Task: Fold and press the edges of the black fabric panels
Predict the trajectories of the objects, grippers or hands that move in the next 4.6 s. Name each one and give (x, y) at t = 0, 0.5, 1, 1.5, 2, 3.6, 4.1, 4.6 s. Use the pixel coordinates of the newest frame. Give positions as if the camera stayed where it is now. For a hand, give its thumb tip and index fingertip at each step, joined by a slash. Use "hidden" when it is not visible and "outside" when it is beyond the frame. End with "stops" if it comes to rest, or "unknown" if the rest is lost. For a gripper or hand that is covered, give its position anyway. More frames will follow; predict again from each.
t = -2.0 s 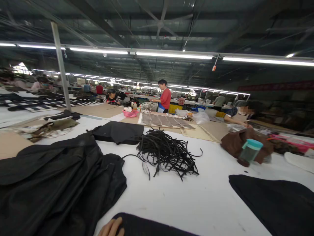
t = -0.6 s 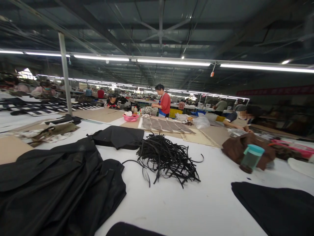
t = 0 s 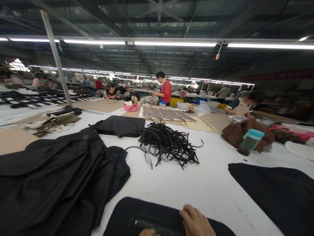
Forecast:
black fabric panel with slit: (153, 227) outside outside outside outside outside outside outside

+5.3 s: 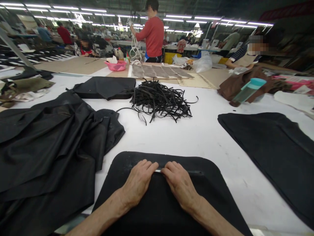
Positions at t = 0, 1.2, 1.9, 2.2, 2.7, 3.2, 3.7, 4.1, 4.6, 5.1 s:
black fabric panel with slit: (166, 198) (164, 204) (168, 199) (164, 201) (164, 202) (165, 196) (166, 195) (165, 196) (166, 201) (171, 204)
left hand: (151, 172)/(158, 170) (138, 181)/(149, 176) (130, 180)/(148, 178) (135, 182)/(146, 176) (137, 183)/(146, 175) (129, 181)/(135, 176) (125, 180)/(132, 173) (123, 175)/(132, 173) (117, 179)/(134, 172) (127, 176)/(141, 171)
right hand: (164, 173)/(162, 176) (190, 184)/(182, 179) (212, 188)/(199, 178) (217, 189)/(198, 177) (180, 181)/(171, 175) (151, 184)/(142, 175) (147, 183)/(136, 171) (146, 181)/(132, 171) (151, 187)/(144, 173) (198, 191)/(186, 178)

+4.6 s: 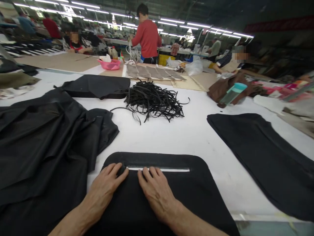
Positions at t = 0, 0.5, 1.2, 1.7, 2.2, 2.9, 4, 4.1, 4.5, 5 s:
black fabric panel with slit: (159, 197) (164, 198) (163, 192) (163, 191) stops
left hand: (111, 179)/(128, 171) (122, 175)/(135, 169) (134, 165)/(140, 168) (137, 166)/(139, 170) (138, 163)/(140, 166) (138, 161)/(140, 165) (135, 159)/(138, 160) (135, 159)/(140, 159) (142, 165)/(146, 164) (142, 172)/(153, 162)
right hand: (146, 185)/(139, 171) (189, 185)/(179, 174) (147, 170)/(145, 170) (148, 168)/(146, 170) (147, 165)/(146, 165) (158, 163)/(157, 166) (161, 159)/(159, 163) stops

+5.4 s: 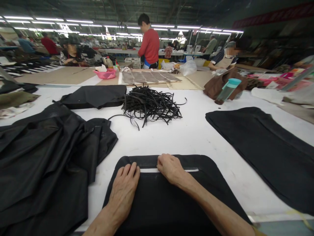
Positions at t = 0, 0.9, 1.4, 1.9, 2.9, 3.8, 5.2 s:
left hand: (128, 178)/(139, 168) (144, 180)/(155, 168) (143, 183)/(155, 168) (142, 184)/(154, 170) (146, 184)/(157, 169) (158, 177)/(173, 166) (165, 180)/(172, 169)
right hand: (161, 163)/(160, 167) (177, 168)/(175, 169) (190, 170)/(184, 168) (182, 169)/(180, 171) (182, 163)/(181, 167) (183, 164)/(180, 166) (189, 166)/(189, 169)

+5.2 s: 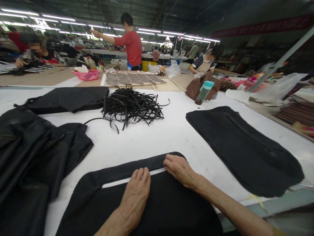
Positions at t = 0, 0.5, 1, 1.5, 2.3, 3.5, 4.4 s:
black fabric panel with slit: (139, 200) (137, 199) (139, 197) (138, 198) (146, 193) (144, 194) (143, 199)
left hand: (140, 184)/(149, 172) (147, 182)/(155, 169) (154, 175)/(164, 167) (152, 176)/(164, 166) (130, 194)/(131, 181) (126, 198)/(126, 182) (128, 200)/(130, 174)
right hand: (165, 166)/(166, 169) (168, 165)/(166, 166) (170, 160)/(171, 160) (169, 165)/(170, 164) (147, 164)/(148, 167) (121, 166)/(119, 167) (135, 191)/(132, 170)

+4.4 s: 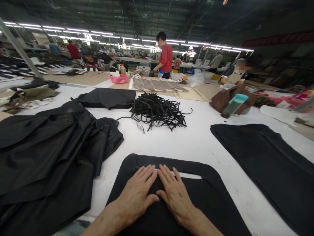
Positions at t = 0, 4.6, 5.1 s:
left hand: (155, 196)/(159, 172) (57, 142)/(52, 143) outside/(0, 128)

